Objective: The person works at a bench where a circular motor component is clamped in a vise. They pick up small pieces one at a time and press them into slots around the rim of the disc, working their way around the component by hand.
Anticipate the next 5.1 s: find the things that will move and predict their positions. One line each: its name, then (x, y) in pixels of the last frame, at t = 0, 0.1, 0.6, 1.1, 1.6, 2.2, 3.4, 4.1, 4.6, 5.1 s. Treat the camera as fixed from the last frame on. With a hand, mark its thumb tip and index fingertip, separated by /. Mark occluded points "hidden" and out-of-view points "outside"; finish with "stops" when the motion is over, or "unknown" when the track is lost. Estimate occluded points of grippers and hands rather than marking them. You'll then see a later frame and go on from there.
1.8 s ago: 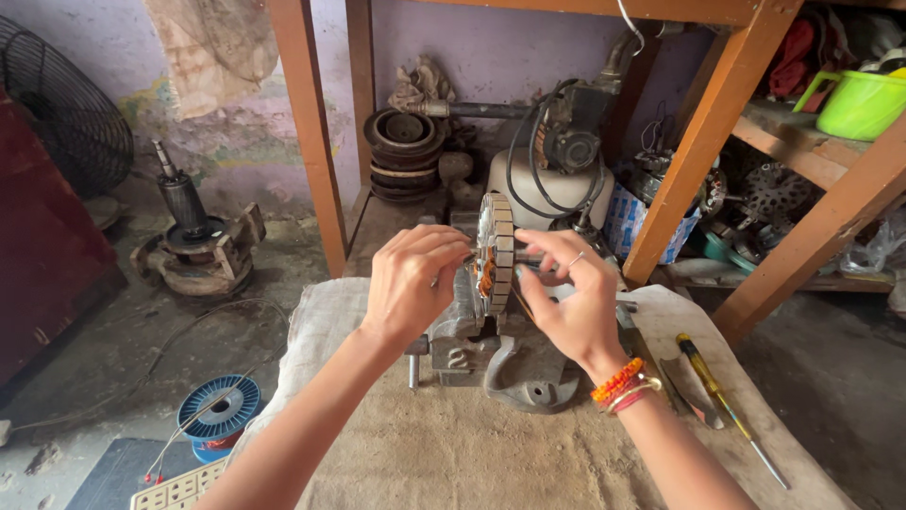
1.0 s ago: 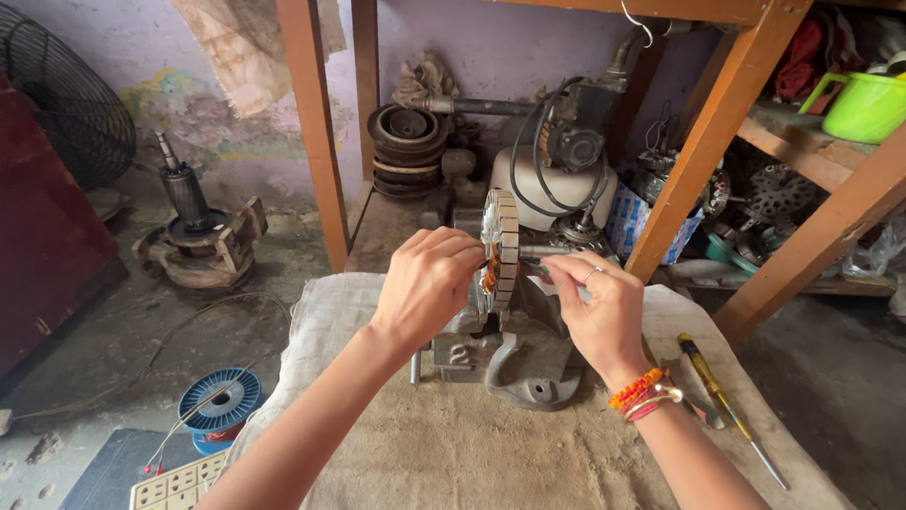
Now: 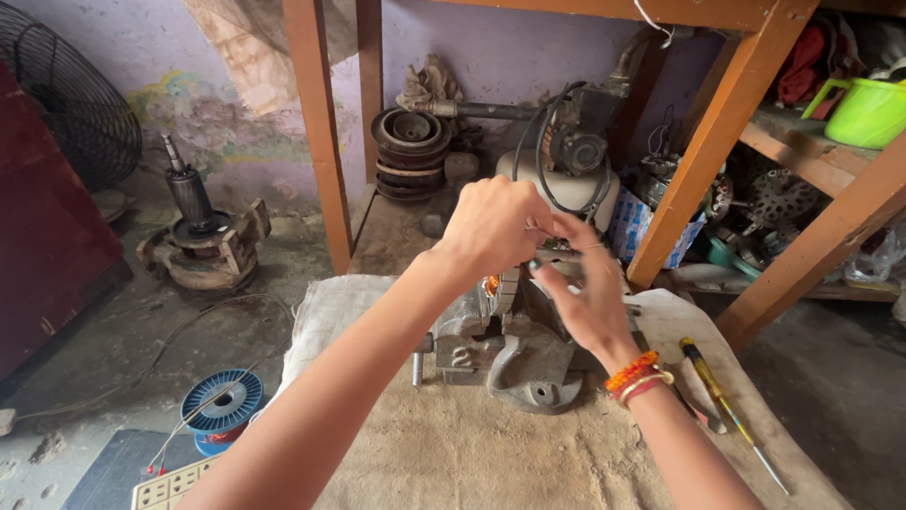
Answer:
thin copper wire: (544, 234) (543, 237) (522, 238) (480, 252) (522, 269) (530, 267) (536, 239) (512, 242) (490, 259) (493, 267)
left hand: (529, 235)/(544, 233) (531, 234)/(542, 231) (509, 233)/(522, 215) (458, 249)/(471, 235) (467, 262)/(478, 250) (470, 266)/(487, 249) (530, 231)/(539, 220) (486, 238)/(494, 227) (469, 260)/(474, 248) (467, 274)/(478, 260)
right hand: (539, 268)/(550, 224) (531, 256)/(534, 234) (528, 257)/(528, 243) (529, 274)/(536, 232) (543, 279)/(534, 268) (560, 278)/(554, 266) (524, 257)/(529, 243) (524, 255)/(523, 246) (527, 289)/(528, 253) (524, 304)/(517, 268)

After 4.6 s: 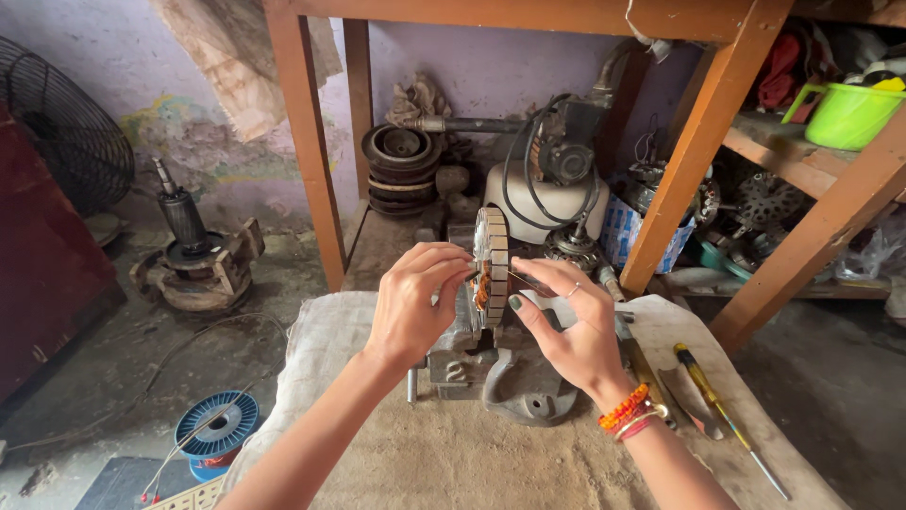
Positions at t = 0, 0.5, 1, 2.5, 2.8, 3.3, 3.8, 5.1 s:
thin copper wire: (481, 272) (484, 280) (524, 279) (505, 271) (507, 273) (509, 278) (507, 278) (506, 251)
left hand: (461, 273)/(465, 262) (459, 287)/(469, 273) (466, 286)/(469, 280) (463, 266)/(461, 260) (462, 267)/(462, 263) (460, 272)/(460, 269) (460, 272)/(459, 270) (484, 280)/(470, 266)
right hand: (519, 300)/(519, 265) (517, 316)/(508, 280) (555, 288)/(550, 275) (515, 276)/(511, 259) (515, 286)/(514, 267) (518, 287)/(515, 273) (514, 297)/(513, 284) (518, 236)/(514, 233)

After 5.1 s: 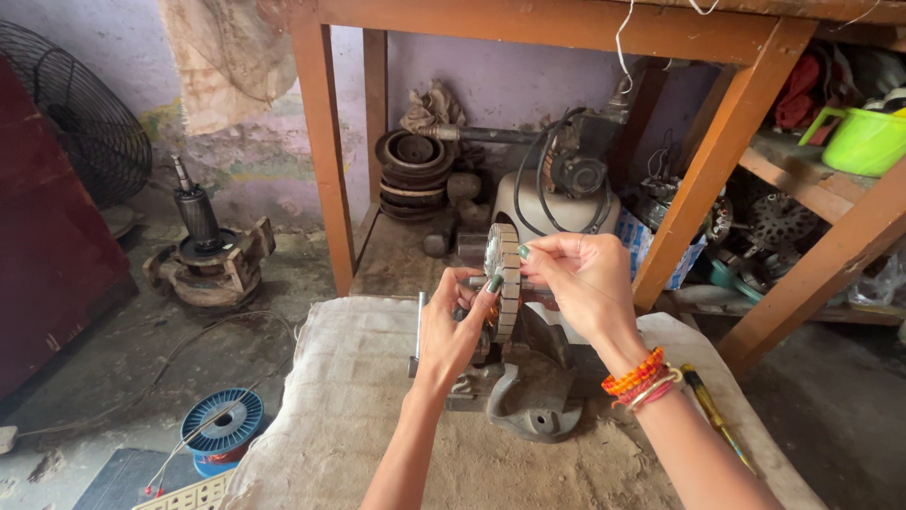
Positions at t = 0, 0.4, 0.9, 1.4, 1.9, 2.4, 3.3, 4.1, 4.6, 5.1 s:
thin copper wire: (515, 264) (511, 269) (480, 275) (490, 292) (511, 295) (526, 297) stops
left hand: (492, 291)/(479, 276) (494, 291)/(480, 277) (472, 283)/(475, 278) (485, 286)/(482, 279) (499, 293)/(483, 278) stops
right hand: (529, 249)/(524, 246) (529, 259)/(525, 251) (490, 279)/(489, 267) (496, 309)/(496, 291) (528, 306)/(524, 292) (542, 303)/(538, 294) (539, 299)/(535, 290) (534, 300)/(528, 289) stops

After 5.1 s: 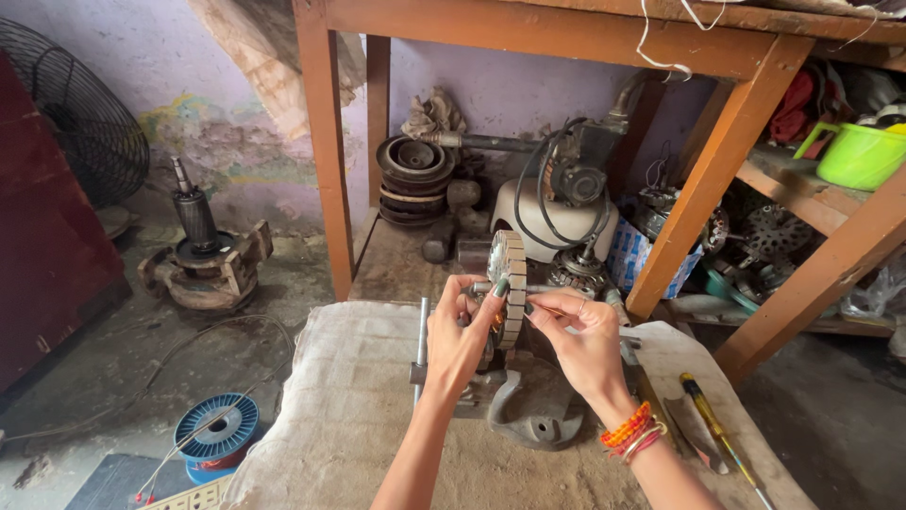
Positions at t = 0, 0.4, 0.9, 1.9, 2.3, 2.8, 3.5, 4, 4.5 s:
thin copper wire: (524, 300) (523, 300) (527, 298) (524, 297) (544, 286) (557, 257) (516, 277) (469, 292) (498, 298)
left hand: (498, 294)/(484, 287) (496, 286)/(483, 290) (486, 301)/(480, 284) (486, 292)/(483, 294) (502, 306)/(495, 271) (538, 260)/(537, 258) (493, 274)/(486, 266) (442, 290)/(433, 292) (449, 302)/(443, 304)
right hand: (533, 314)/(528, 302) (532, 312)/(528, 299) (536, 308)/(531, 297) (536, 311)/(530, 299) (574, 294)/(567, 282) (554, 279)/(560, 247) (542, 286)/(540, 284) (527, 333)/(521, 299) (554, 310)/(544, 300)

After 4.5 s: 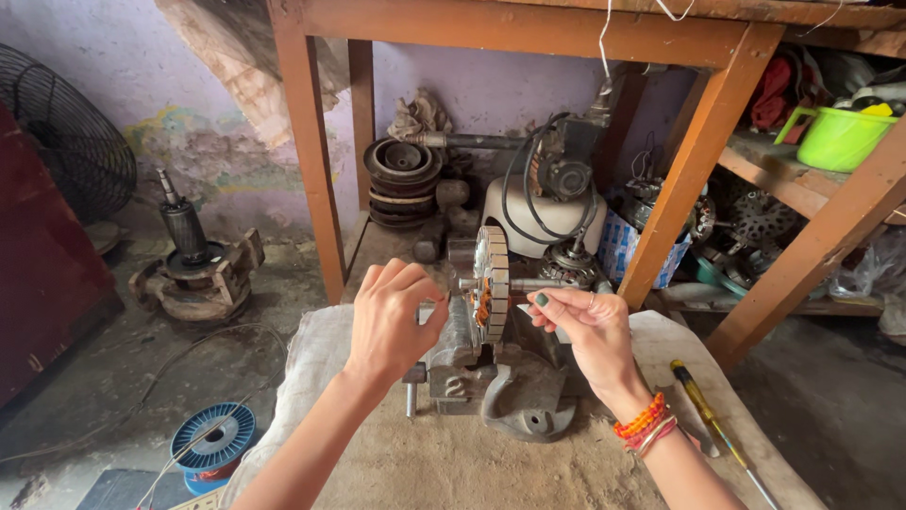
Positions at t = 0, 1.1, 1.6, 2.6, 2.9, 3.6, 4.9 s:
thin copper wire: (488, 295) (541, 269) (515, 262) (490, 276) (469, 286) (513, 291) (524, 273)
left hand: (440, 301)/(434, 303) (528, 271)/(531, 272) (495, 259)/(505, 242) (458, 278)/(465, 268) (439, 294)/(442, 283) (449, 296)/(457, 287) (518, 277)/(525, 260)
right hand: (544, 304)/(534, 294) (590, 276)/(593, 245) (521, 278)/(520, 272) (518, 281)/(514, 271) (519, 296)/(513, 270) (548, 299)/(545, 285) (520, 286)/(519, 279)

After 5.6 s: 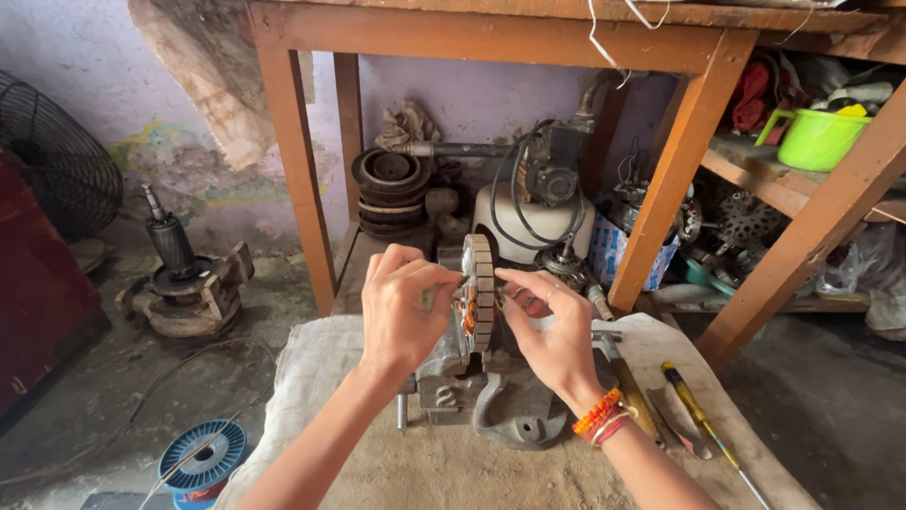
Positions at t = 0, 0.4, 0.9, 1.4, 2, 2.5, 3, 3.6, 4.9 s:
thin copper wire: (469, 283) (480, 303) (522, 300) (532, 279) (507, 280) (486, 270) (462, 293) (482, 298) (510, 287)
left hand: (446, 289)/(454, 275) (448, 305)/(454, 293) (449, 302)/(454, 273) (501, 279)/(504, 281) (502, 271)/(507, 261) (464, 271)/(466, 261) (439, 294)/(435, 299) (444, 318)/(456, 304) (490, 288)/(489, 250)
right hand: (506, 300)/(499, 273) (507, 321)/(497, 310) (554, 308)/(549, 300) (552, 284)/(554, 267) (507, 294)/(504, 288) (500, 290)/(496, 285) (493, 315)/(498, 288) (526, 289)/(500, 289) (541, 235)/(528, 260)

